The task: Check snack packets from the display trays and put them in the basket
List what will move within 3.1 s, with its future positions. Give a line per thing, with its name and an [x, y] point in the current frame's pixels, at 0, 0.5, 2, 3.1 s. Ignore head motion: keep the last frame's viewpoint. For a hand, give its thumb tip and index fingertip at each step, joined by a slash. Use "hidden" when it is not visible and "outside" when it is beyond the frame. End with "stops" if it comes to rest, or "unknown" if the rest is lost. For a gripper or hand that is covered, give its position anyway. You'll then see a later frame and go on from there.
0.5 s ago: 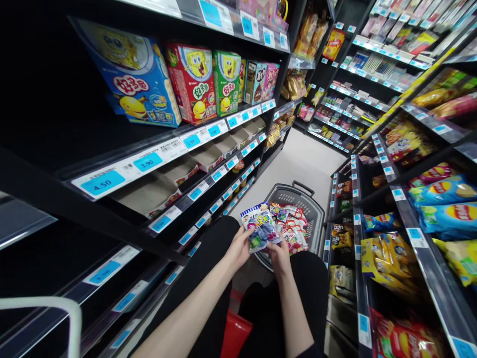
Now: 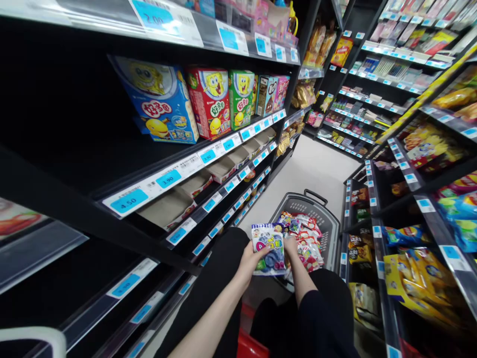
purple and white grape candy packet: [268, 250] [268, 248] [261, 253] [276, 241]
purple and white grape candy packet: [292, 233] [288, 238] [275, 241] hidden
left hand: [271, 247]/[265, 239] [266, 237]/[268, 240] [262, 241]/[259, 243] [280, 274]/[278, 268]
right hand: [279, 230]/[281, 228] [284, 237]/[285, 239] [290, 223]/[293, 224] [278, 236]/[282, 236]

